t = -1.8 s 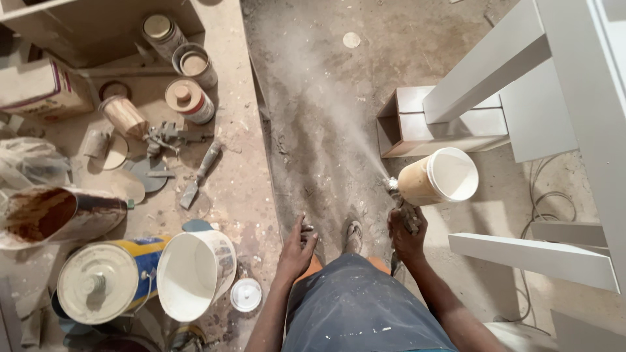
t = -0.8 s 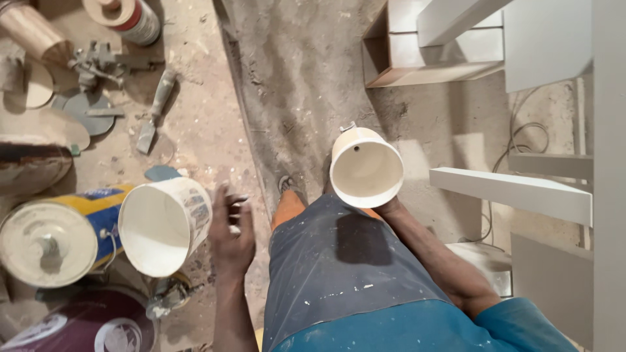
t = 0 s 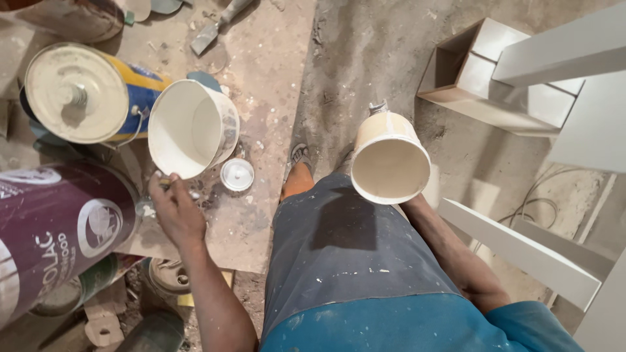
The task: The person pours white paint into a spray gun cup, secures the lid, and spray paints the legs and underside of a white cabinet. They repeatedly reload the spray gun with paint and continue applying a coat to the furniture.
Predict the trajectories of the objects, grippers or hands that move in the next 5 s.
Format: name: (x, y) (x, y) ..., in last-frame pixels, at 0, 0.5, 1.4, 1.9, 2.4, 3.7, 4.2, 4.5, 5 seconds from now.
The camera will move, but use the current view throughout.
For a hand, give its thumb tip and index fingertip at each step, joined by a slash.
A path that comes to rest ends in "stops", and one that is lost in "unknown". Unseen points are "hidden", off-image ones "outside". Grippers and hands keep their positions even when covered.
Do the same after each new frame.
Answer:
spray gun with paint cup: (388, 156) (399, 131) (367, 128) (333, 121) (321, 105) (328, 104) (332, 107) (360, 116) (399, 82)
white plastic paint bucket: (193, 128) (190, 123) (214, 116) (196, 6) outside outside outside (208, 26) (225, 68)
left hand: (174, 178)/(154, 173) (179, 164)/(168, 159) (158, 129)/(143, 96) (109, 9)/outside outside outside outside (106, 2)/outside (176, 49)/(168, 4)
right hand: (370, 157)/(371, 140) (377, 144)/(375, 133) (353, 152)/(356, 142) (339, 149)/(338, 133) (327, 142)/(324, 123) (328, 142)/(325, 122) (332, 143)/(331, 128) (358, 147)/(359, 134) (421, 109)/(420, 81)

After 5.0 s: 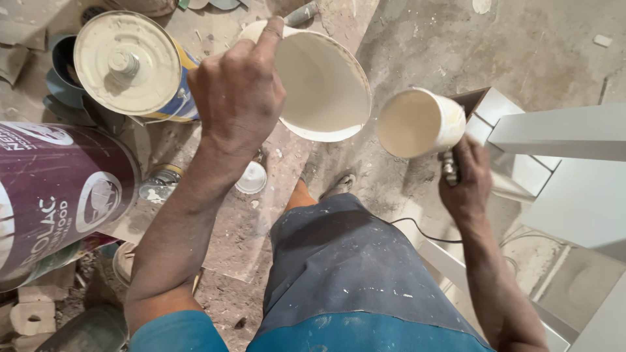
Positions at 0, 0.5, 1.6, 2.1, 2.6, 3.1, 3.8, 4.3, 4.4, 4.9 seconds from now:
spray gun with paint cup: (432, 129) (436, 87) (426, 119) (446, 127) (440, 131) (437, 133) (436, 138) (461, 171) (460, 174) (466, 159)
white plastic paint bucket: (313, 83) (306, 96) (270, 106) (262, 114) stops
left hand: (262, 52)/(272, 13) (276, 68)/(281, 38) (229, 104)/(221, 89) (290, 135)/(275, 118) (321, 129)/(311, 118) (319, 126)/(312, 110) (345, 111)/(336, 122) (409, 88)/(415, 66) (393, 89)/(409, 81) (323, 165)/(327, 160)
right hand: (446, 156)/(453, 133) (485, 97)/(467, 77) (391, 170)/(402, 146) (400, 173)/(410, 156) (396, 177)/(406, 160) (395, 179)/(407, 159) (394, 183)/(413, 158) (411, 200)/(432, 181) (411, 202)/(431, 184) (419, 194)/(429, 188)

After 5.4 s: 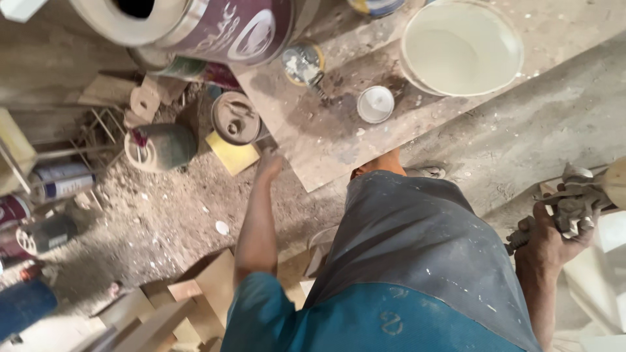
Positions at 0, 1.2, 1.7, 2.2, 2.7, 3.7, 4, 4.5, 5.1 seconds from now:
spray gun with paint cup: (597, 196) outside (624, 224) (609, 204) (572, 226) (535, 178) (538, 175) (541, 180) (545, 184)
white plastic paint bucket: (461, 48) (461, 48) (461, 48) (461, 48) (484, 62) hidden hidden hidden hidden
left hand: (286, 150)/(277, 142) (335, 93)/(355, 75) (288, 110)/(255, 118) (402, 45)/(379, 14) (441, 26)/outside unknown
right hand: (536, 207)/(572, 196) (539, 223)/(574, 217) (525, 224)/(564, 219) (513, 212)/(548, 203) (501, 224)/(515, 221) (490, 204)/(511, 192) (493, 200)/(518, 184) stops

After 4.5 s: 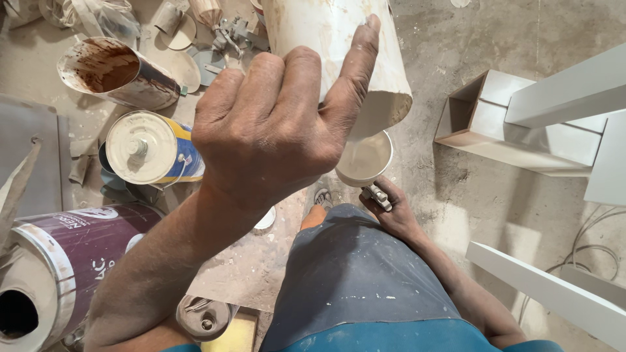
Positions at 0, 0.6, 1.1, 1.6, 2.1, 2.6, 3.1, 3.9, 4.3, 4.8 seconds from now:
spray gun with paint cup: (366, 164) (370, 164) (375, 162) (380, 164) (381, 166) (375, 163) (373, 158) (428, 200) (496, 233) (541, 286)
white plastic paint bucket: (340, 59) (340, 55) (345, 51) (347, 56) (348, 63) (343, 59) (338, 62) (270, 117) (260, 121) (266, 118)
left hand: (308, 63)/(361, 25) (320, 74)/(377, 38) (331, 76)/(388, 48) (360, 104)/(394, 72) (348, 105)/(390, 86) (327, 93)/(380, 74) (305, 70)/(328, 40) (233, 120)/(237, 117) (230, 151)/(235, 149) (269, 226)/(244, 204)
right hand: (362, 199)/(360, 179) (360, 198)/(359, 178) (360, 195)/(357, 174) (361, 196)/(360, 185) (362, 197)/(361, 181) (364, 197)/(362, 178) (367, 197)/(367, 178) (397, 209)/(402, 199) (441, 224)/(455, 218) (482, 264)/(485, 265)

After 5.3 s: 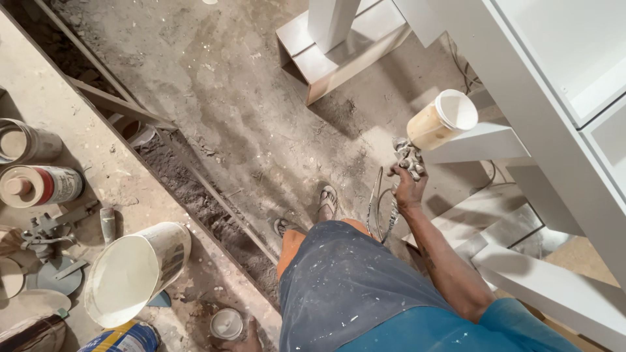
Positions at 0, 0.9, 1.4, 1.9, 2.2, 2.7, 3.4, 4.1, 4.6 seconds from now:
spray gun with paint cup: (430, 129) (433, 136) (451, 112) (427, 141) (407, 154) (390, 156) (356, 154) (354, 145) (355, 156)
round spray cup lid: (227, 324) (237, 319) (255, 281) (281, 206) (339, 131) (440, 54) (405, 82) (403, 96) (402, 109)
left hand: (251, 308)/(196, 336) (251, 298)/(198, 319) (270, 280)/(222, 277) (283, 219)/(245, 203) (319, 165)/(278, 131) (383, 130)/(378, 52) (365, 154)/(400, 86) (372, 150)/(410, 109) (379, 163)/(411, 123)
right hand: (396, 163)/(395, 162) (405, 161)/(411, 148) (418, 142)/(424, 126) (403, 166)/(402, 155) (394, 181)/(399, 167) (373, 182)/(374, 167) (338, 177)/(343, 161) (326, 173)/(340, 157) (326, 181)/(338, 166)

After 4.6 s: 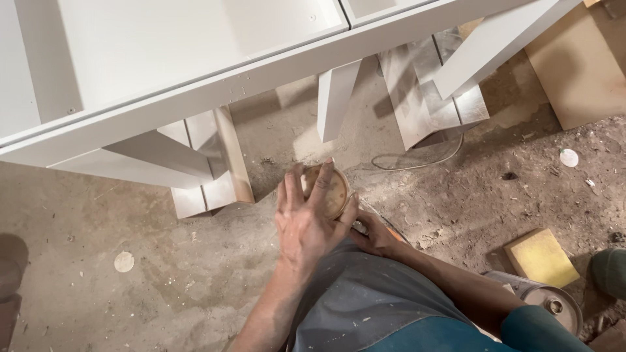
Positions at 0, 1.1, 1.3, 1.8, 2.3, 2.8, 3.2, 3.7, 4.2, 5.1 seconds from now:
spray gun with paint cup: (331, 198) (341, 203) (339, 195) (331, 204) (320, 209) (322, 205) (323, 209) (334, 240) (357, 216) (428, 92)
round spray cup lid: (323, 192) (326, 200) (323, 192) (321, 199) (317, 203) (315, 199) (314, 206) (324, 240) (342, 214) (449, 60)
left hand: (352, 199)/(325, 162) (351, 212)/(337, 173) (353, 195)/(323, 164) (345, 227)/(326, 168) (351, 221)/(334, 173) (342, 205)/(323, 167) (337, 219)/(335, 185) (323, 271)/(357, 220) (366, 228)/(360, 183) (252, 123)/(199, 125)
right hand: (346, 232)/(335, 216) (347, 239)/(341, 227) (350, 234)/(341, 221) (345, 235)/(335, 220) (348, 237)/(334, 225) (346, 240)/(332, 219) (348, 245)/(332, 229) (347, 256)/(332, 237) (350, 243)/(343, 226) (421, 137)/(415, 131)

